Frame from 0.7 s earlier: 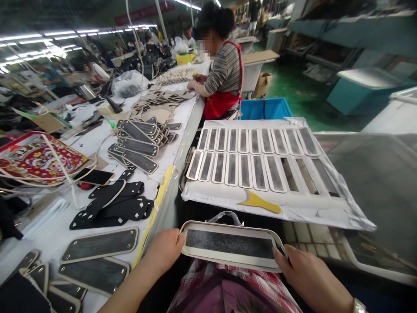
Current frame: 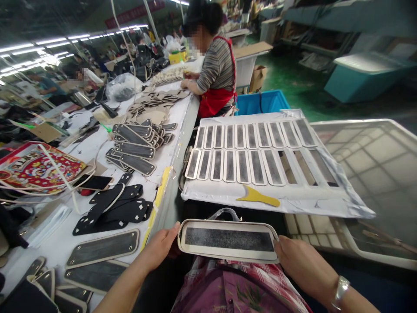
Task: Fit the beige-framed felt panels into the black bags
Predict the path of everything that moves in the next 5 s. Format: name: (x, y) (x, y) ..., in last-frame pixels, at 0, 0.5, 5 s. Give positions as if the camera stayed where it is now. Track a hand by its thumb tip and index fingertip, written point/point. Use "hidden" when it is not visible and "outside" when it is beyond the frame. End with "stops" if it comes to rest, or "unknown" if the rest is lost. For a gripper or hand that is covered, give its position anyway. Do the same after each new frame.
right hand: (280, 246)/(281, 258) (279, 245)/(280, 257) (271, 241)/(280, 248)

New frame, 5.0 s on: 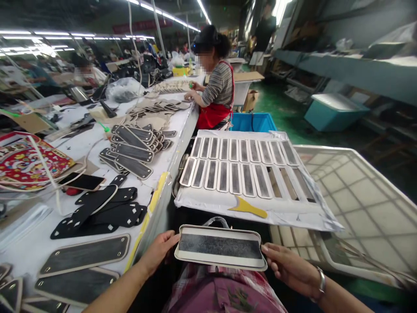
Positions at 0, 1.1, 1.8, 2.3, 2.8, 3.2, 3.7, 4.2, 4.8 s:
beige-framed felt panel: (220, 247) (215, 251) (225, 255) (218, 255) (219, 252) (217, 252) (214, 248) (212, 247) (210, 246)
black bag: (220, 231) (214, 235) (217, 245) (213, 245) (219, 243) (217, 241) (214, 238) (211, 236) (211, 237)
left hand: (180, 235)/(173, 247) (182, 241)/(177, 237) (240, 241)/(247, 241) (237, 248)/(246, 239) (220, 238)/(235, 239) (213, 241)/(229, 238) (206, 236)/(213, 241) (189, 237)/(204, 234) (177, 238)/(187, 235)
right hand: (261, 249)/(269, 256) (260, 252)/(258, 238) (256, 241)/(253, 245) (251, 242)/(250, 242) (246, 239)/(237, 234) (229, 237)/(222, 236) (219, 233)/(212, 233) (206, 232)/(200, 232) (185, 231)/(186, 237)

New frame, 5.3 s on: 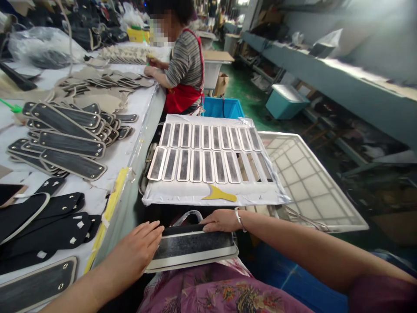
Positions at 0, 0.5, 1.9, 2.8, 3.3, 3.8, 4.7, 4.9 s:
beige-framed felt panel: (190, 245) (188, 253) (189, 251) (186, 248) (187, 246) (183, 247) (191, 247) (182, 249)
black bag: (188, 231) (187, 264) (189, 262) (186, 256) (186, 256) (182, 259) (188, 258) (183, 258)
left hand: (152, 245)/(164, 238) (216, 273)/(220, 268) (195, 265)/(192, 271) (178, 263)/(180, 266) (162, 261)/(161, 259) (142, 265)/(141, 270) (151, 262)/(143, 235) (151, 259)/(144, 236)
right hand: (203, 230)/(197, 231) (240, 270)/(237, 264) (219, 274)/(214, 253) (196, 264)/(188, 244) (173, 272)/(175, 242) (152, 276)/(153, 242) (171, 284)/(178, 240) (210, 247)/(213, 218)

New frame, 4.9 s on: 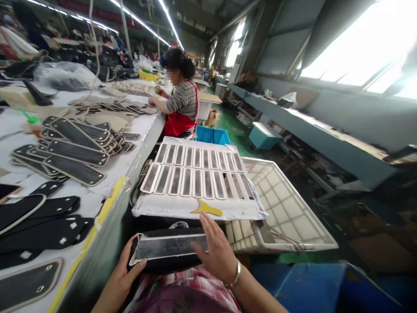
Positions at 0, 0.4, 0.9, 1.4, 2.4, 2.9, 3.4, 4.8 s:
beige-framed felt panel: (172, 247) (178, 244) (183, 241) (192, 242) (194, 235) (199, 240) (198, 235) (190, 242)
black bag: (172, 255) (179, 250) (183, 244) (192, 245) (189, 230) (192, 234) (192, 229) (190, 250)
yellow plastic scraper: (206, 209) (206, 207) (205, 209) (230, 231) (219, 233) (221, 236) (220, 242) (222, 218)
left hand: (144, 251)/(138, 234) (146, 248)/(141, 233) (189, 259)/(193, 226) (211, 252)/(222, 229) (209, 212)/(218, 231) (209, 221)/(210, 237) (213, 222)/(220, 232) (218, 232)/(216, 238)
right hand: (197, 240)/(201, 216) (212, 210)/(213, 206) (208, 210)/(209, 209) (233, 240)/(229, 222) (211, 217)/(218, 224) (212, 219)/(218, 225) (212, 223)/(218, 232) (228, 199)/(217, 215)

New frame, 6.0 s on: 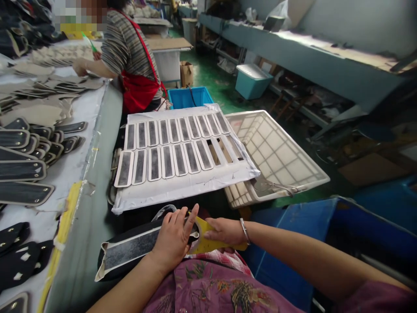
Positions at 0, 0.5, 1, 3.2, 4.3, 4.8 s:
yellow plastic scraper: (207, 238) (202, 237) (203, 236) (195, 192) (211, 194) (201, 203)
left hand: (190, 237)/(197, 206) (177, 237)/(194, 210) (187, 244)/(187, 206) (190, 238)/(190, 213) (191, 243)/(190, 216) (192, 242)/(188, 215)
right hand: (204, 235)/(207, 235) (200, 235)/(201, 234) (201, 229)/(201, 231) (189, 193)/(191, 193) (197, 195)/(197, 205) unknown

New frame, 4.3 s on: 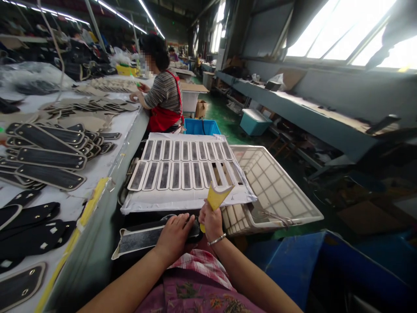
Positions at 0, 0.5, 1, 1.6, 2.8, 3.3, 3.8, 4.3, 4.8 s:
beige-framed felt panel: (156, 237) (157, 237) (153, 234) (153, 236) (157, 233) (155, 238) (147, 231) (152, 232) (149, 235)
black bag: (156, 245) (156, 246) (152, 241) (152, 246) (158, 229) (158, 232) (149, 230) (151, 238) (148, 243)
yellow plastic scraper: (216, 200) (208, 206) (199, 212) (166, 225) (121, 219) (124, 221) (133, 225) (146, 226) (159, 218)
left hand: (193, 243)/(195, 218) (194, 242)/(194, 218) (195, 237)/(194, 216) (104, 228)/(123, 223) (103, 241)/(123, 237) (118, 250)/(124, 242) (111, 232)/(126, 227) (105, 225)/(129, 221) (112, 234)/(126, 224)

